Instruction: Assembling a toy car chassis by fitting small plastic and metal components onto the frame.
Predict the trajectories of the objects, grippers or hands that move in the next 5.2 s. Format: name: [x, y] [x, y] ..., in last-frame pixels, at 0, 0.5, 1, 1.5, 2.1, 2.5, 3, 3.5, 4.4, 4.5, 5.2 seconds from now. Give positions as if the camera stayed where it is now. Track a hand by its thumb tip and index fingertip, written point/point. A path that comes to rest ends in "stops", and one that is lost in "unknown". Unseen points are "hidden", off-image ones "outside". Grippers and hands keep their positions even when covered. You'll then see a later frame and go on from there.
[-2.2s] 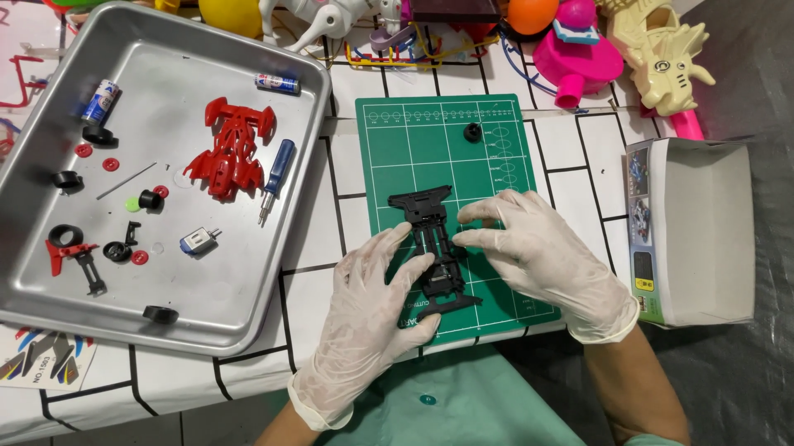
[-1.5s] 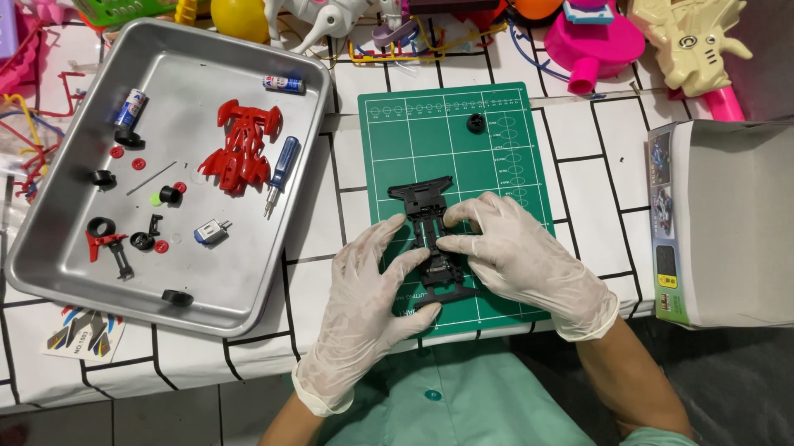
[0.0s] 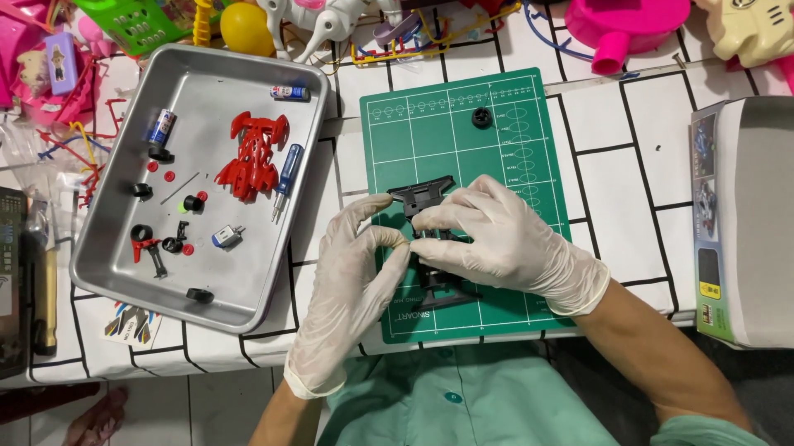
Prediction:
black plastic toy car chassis: [433, 242] [435, 244] [428, 243] [424, 243] [424, 243] [421, 241] [419, 233] stops
left hand: [405, 250]/[402, 252] [422, 249]/[420, 241] [418, 247]/[422, 248] [418, 259]/[414, 253] [408, 270]/[403, 249] [406, 269]/[405, 247] [402, 257]/[408, 255] [399, 254]/[402, 246] stops
right hand: [423, 245]/[408, 250] [430, 239]/[424, 245] [425, 243]/[416, 246] [421, 249]/[417, 261] [424, 259]/[424, 262] [423, 260]/[426, 262] [429, 249]/[424, 252] [422, 243]/[424, 247] [418, 245]/[415, 239] [420, 247]/[413, 237] [417, 250]/[417, 243]

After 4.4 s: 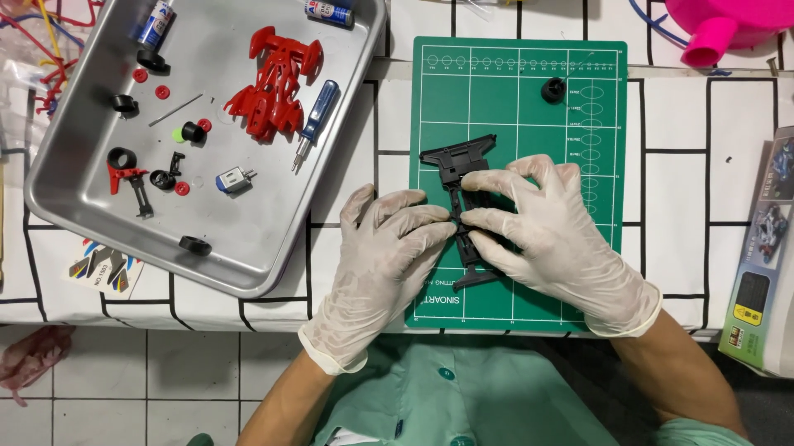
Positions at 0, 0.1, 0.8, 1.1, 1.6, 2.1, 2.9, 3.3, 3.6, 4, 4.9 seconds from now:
right hand: [468, 226]/[466, 220] [469, 230]/[464, 216] [467, 232]/[470, 225] [469, 227]/[469, 225] [467, 230]/[468, 224] [484, 230]/[475, 223] [492, 231]/[479, 222] [512, 226]/[486, 221] [505, 227]/[468, 225] [508, 226]/[469, 228] [493, 226]/[463, 235]

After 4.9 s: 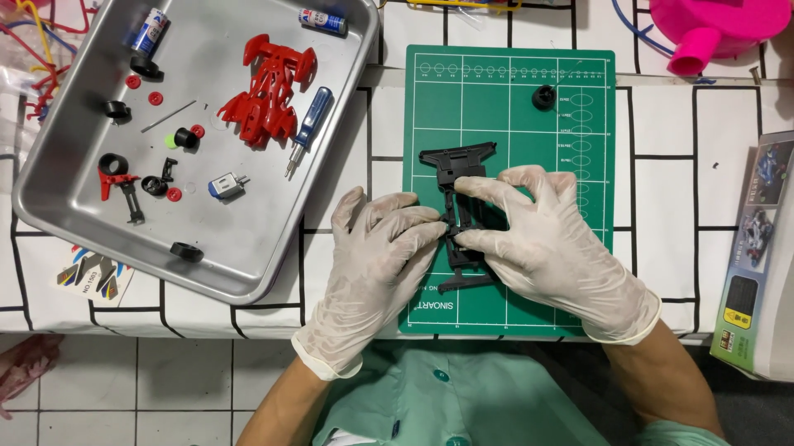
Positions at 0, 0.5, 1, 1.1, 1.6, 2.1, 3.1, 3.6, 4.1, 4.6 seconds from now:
right hand: [484, 230]/[455, 240] [492, 234]/[458, 245] [500, 235]/[459, 244] [503, 234]/[460, 243] [507, 228]/[472, 241] [520, 222]/[477, 225] [530, 222]/[482, 225] [515, 239]/[468, 251] [527, 213]/[486, 221] [522, 208]/[490, 201]

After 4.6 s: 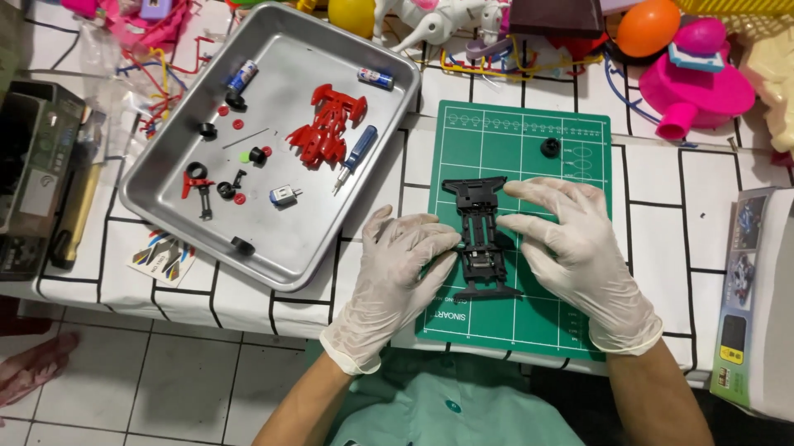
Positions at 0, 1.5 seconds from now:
left hand: [454, 253]/[455, 241] [287, 106]/[283, 75]
right hand: [529, 231]/[502, 221] [535, 214]/[531, 199]

